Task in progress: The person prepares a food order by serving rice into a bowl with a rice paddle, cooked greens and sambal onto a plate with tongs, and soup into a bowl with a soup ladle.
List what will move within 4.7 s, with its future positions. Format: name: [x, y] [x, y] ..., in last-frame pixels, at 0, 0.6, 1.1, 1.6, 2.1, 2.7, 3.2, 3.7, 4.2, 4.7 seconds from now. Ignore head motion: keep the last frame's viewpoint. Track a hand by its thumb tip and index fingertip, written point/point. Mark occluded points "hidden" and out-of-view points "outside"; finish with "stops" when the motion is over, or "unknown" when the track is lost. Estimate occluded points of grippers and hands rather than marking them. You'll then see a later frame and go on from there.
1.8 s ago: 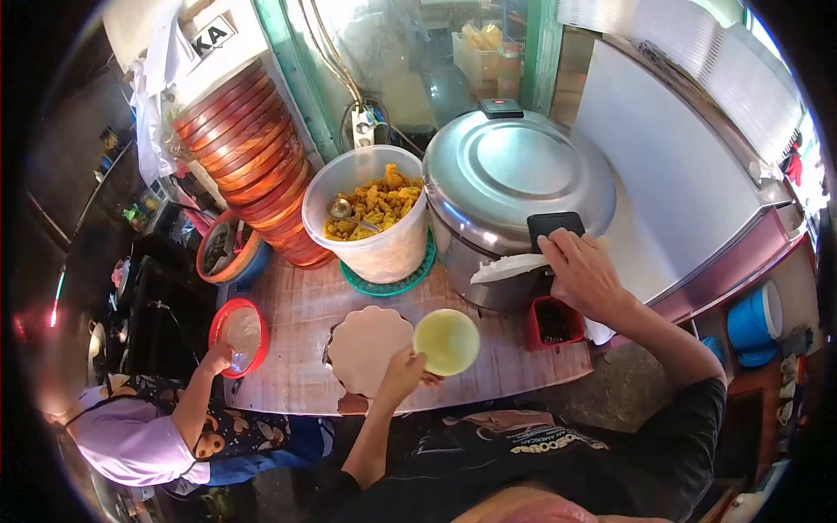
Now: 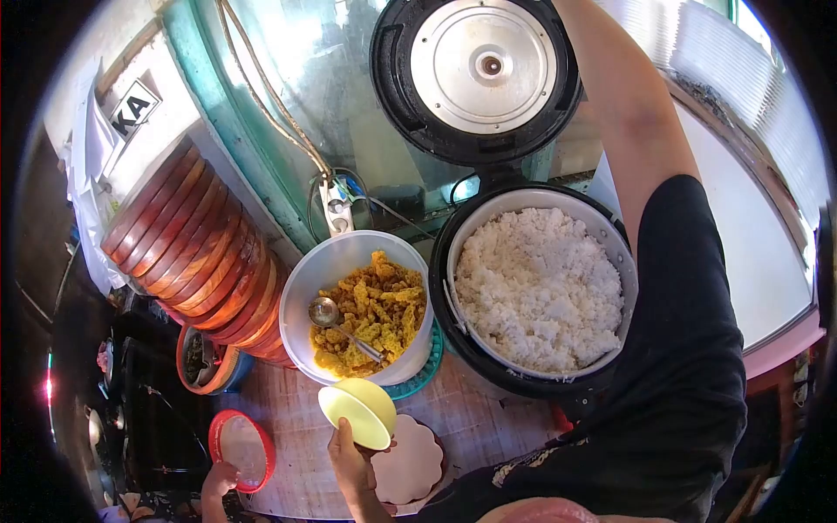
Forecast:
small yellow bowl: [358, 413] [372, 406] [388, 378] [483, 270] [534, 261] [490, 250] [487, 247] [535, 244] [546, 235] [539, 232]
white rice paddle: hidden [563, 200] [537, 229] [558, 241] [579, 203] [582, 255] [569, 240] [560, 245] [574, 204] [584, 199]
rice cooker lid: [476, 71] [501, 105] stops
left hand: [340, 419]/[361, 414] [346, 421]/[359, 402] [340, 384]/[377, 353] [443, 252]/[469, 238] [497, 242]/[532, 232] [445, 232]/[484, 222] [451, 223]/[479, 217] [510, 221]/[535, 215] [512, 209]/[539, 204] [510, 205]/[531, 203]
right hand: outside [589, 195]/[582, 192] [563, 231]/[557, 228] [587, 237]/[585, 242] [631, 222]/[611, 206] [605, 250]/[602, 244] [600, 242]/[594, 244] [587, 283]/[571, 247] [607, 225]/[595, 216] [618, 226]/[606, 213]

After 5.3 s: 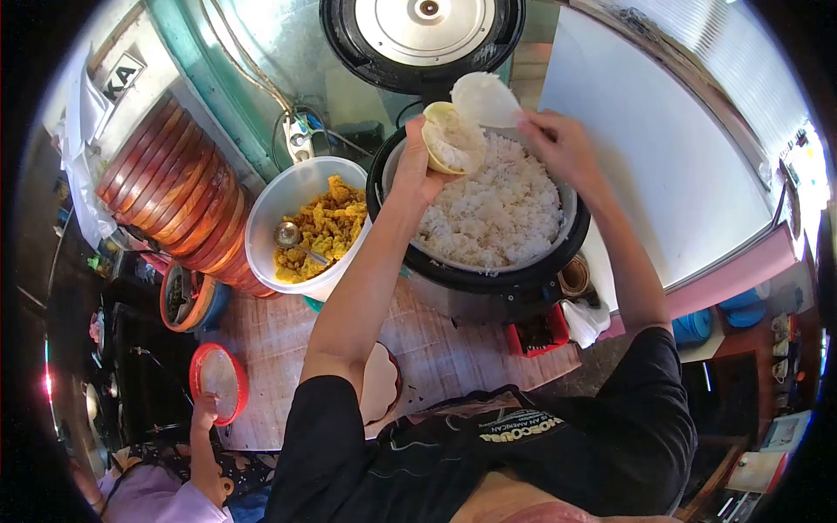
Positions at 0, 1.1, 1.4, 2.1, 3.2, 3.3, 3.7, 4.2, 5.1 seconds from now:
small yellow bowl: [452, 139] [449, 136] [449, 146] [445, 137] [456, 143] [436, 152] [332, 348] [332, 382] [473, 188]
white rice paddle: [492, 103] [470, 135] [472, 134] [495, 134] [501, 97] [504, 108] [503, 184] [515, 209] [534, 232]
left hand: [419, 112]/[448, 117] [416, 116]/[444, 115] [418, 126]/[437, 123] [412, 114]/[445, 114] [403, 118]/[448, 119] [360, 144]/[418, 130] [296, 374]/[312, 343] [331, 384]/[312, 382] [494, 244]/[434, 192]
right hand: [523, 127]/[519, 121] [497, 153]/[498, 152] [498, 156]/[500, 155] [524, 158]/[524, 144] [530, 126]/[529, 117] [535, 129]/[536, 120] [526, 187]/[511, 168] [524, 197]/[511, 182] [596, 257]/[583, 232]

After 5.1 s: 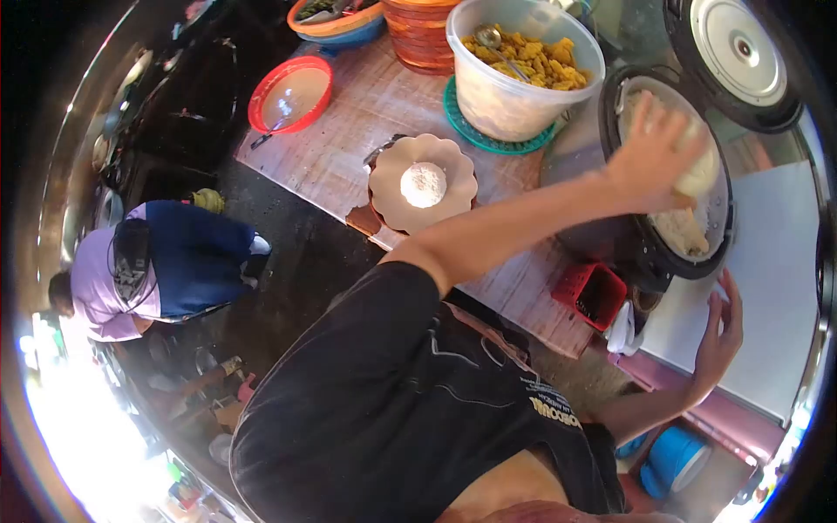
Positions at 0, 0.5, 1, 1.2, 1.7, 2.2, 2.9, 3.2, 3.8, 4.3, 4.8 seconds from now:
small yellow bowl: [693, 163] [680, 196] stops
gray bowl of cooked greens: [320, 8] [320, 8] [320, 8] [320, 8] [326, 6] [334, 10] outside [313, 21] [365, 99] [370, 118] [374, 121]
red-handled metal tongs: hidden hidden outside outside outside outside outside outside [357, 82] [383, 100] [391, 99]
left hand: [689, 209]/[703, 137] [582, 203]/[596, 171] [346, 191]/[348, 177] [309, 150]/[311, 135] [313, 16]/[326, 17] [326, 15]/[324, 16] [282, 19]/[281, 18] [279, 44]/[282, 46] [327, 118]/[330, 120] [334, 137]/[335, 139] [335, 139]/[336, 142]
right hand: [720, 296]/[728, 273] [641, 291]/[635, 272] [459, 215]/[471, 214] [461, 217]/[473, 213] [436, 148]/[451, 140] [352, 9]/[363, 7] outside outside [379, 102]/[378, 76] [403, 114]/[410, 97] [408, 112]/[421, 98]

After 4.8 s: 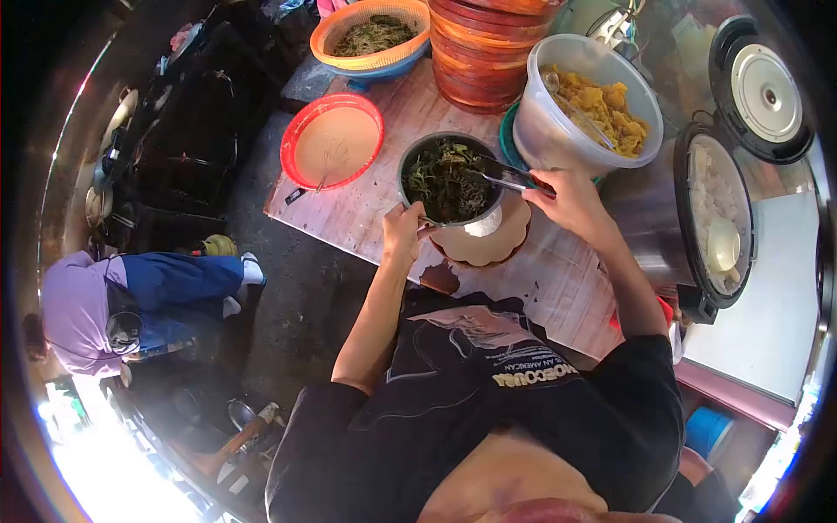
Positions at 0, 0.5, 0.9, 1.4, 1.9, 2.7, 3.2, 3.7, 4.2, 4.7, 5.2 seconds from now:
gray bowl of cooked greens: [451, 179] [451, 178] [447, 177] [430, 178] [402, 183] [423, 182] [428, 184] [427, 185] [420, 185] [437, 184] [453, 190]
red-handled metal tongs: [510, 177] [494, 161] [500, 148] [536, 149] [520, 194] [500, 181] [477, 180] [526, 174] [522, 197] [486, 206] [488, 195]
left hand: [421, 206]/[422, 209] [420, 204]/[424, 204] [417, 205]/[421, 206] [404, 205]/[405, 207] [380, 216]/[381, 217] [397, 214]/[397, 215] [406, 212]/[405, 214] [400, 216]/[401, 215] [395, 217]/[396, 216] [407, 213]/[408, 215] [420, 216]/[422, 217]
right hand: [529, 193]/[536, 175] [522, 175]/[515, 153] [533, 160]/[532, 140] [569, 167]/[565, 159] [541, 211]/[543, 196] [529, 199]/[529, 182] [501, 195]/[500, 180] [557, 198]/[555, 186] [540, 216]/[543, 200] [516, 220]/[512, 198] [512, 205]/[510, 192]

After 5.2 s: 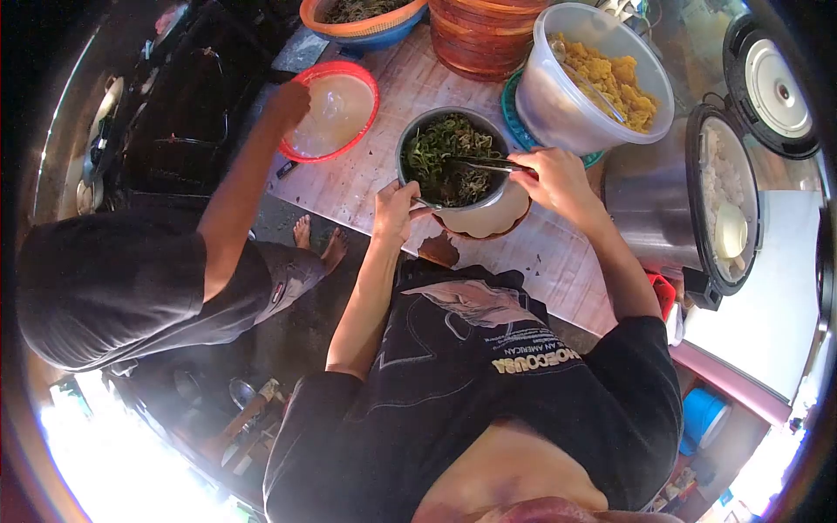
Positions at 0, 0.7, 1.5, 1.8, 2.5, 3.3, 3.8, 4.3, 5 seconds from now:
gray bowl of cooked greens: [454, 160] [460, 160] [457, 156] [452, 153] [454, 152] [456, 153] [450, 155] [446, 159] [408, 199]
red-handled metal tongs: [492, 165] [519, 161] [502, 180] [507, 163] [505, 163] [486, 159] [496, 161] [482, 177] [459, 202]
left hand: [418, 186]/[421, 188] [425, 186]/[427, 187] [420, 181]/[424, 182] [418, 182]/[422, 182] [420, 180]/[423, 180] [423, 181]/[424, 181] [415, 180]/[418, 180] [417, 177]/[419, 177] [380, 235]/[381, 230]
right hand: [517, 177]/[515, 163] [539, 178]/[537, 164] [529, 193]/[525, 176] [537, 173]/[538, 164] [539, 169]/[543, 168] [516, 164]/[512, 150] [531, 167]/[532, 166] [517, 172]/[521, 172] [500, 212]/[495, 184]

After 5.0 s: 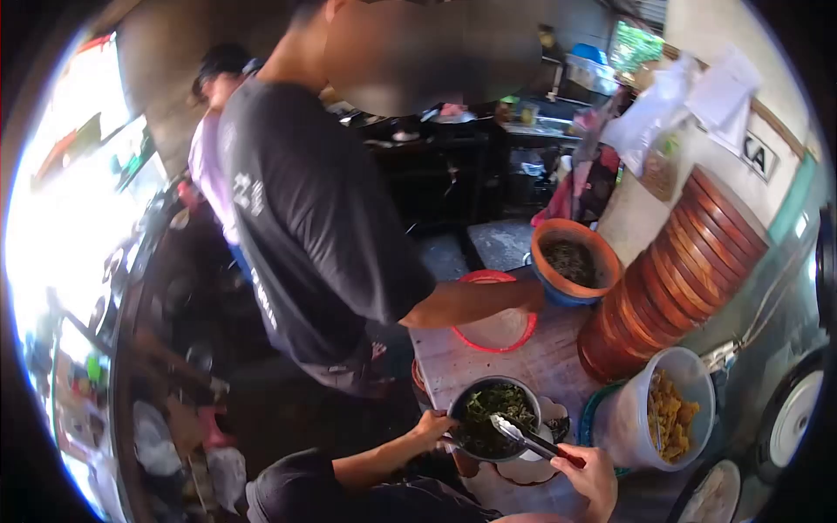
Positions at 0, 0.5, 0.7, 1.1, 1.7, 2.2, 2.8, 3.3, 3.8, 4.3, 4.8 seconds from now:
gray bowl of cooked greens: [494, 418] [362, 457] [289, 465] [194, 444] [126, 325] [93, 262] [67, 235] [69, 215] [73, 205] stops
red-handled metal tongs: [536, 442] [372, 460] [275, 463] [167, 419] [114, 291] [117, 203] [105, 168] [94, 196] [93, 195] [88, 181] [81, 190]
left hand: [458, 422]/[460, 419] [340, 483]/[340, 479] [280, 493]/[283, 489] [193, 472]/[189, 465] [120, 348]/[120, 344] [83, 282]/[86, 279] [61, 243]/[62, 245] [64, 218]/[62, 225] [71, 210]/[69, 213] stops
right hand: [553, 462]/[562, 446] [401, 470]/[395, 451] [299, 471]/[289, 453] [182, 423]/[175, 409] [122, 291]/[120, 282] [122, 210]/[125, 204] [109, 168]/[111, 163] [94, 193]/[94, 190] [92, 191]/[94, 189] [90, 178]/[94, 176] [84, 184]/[86, 185]

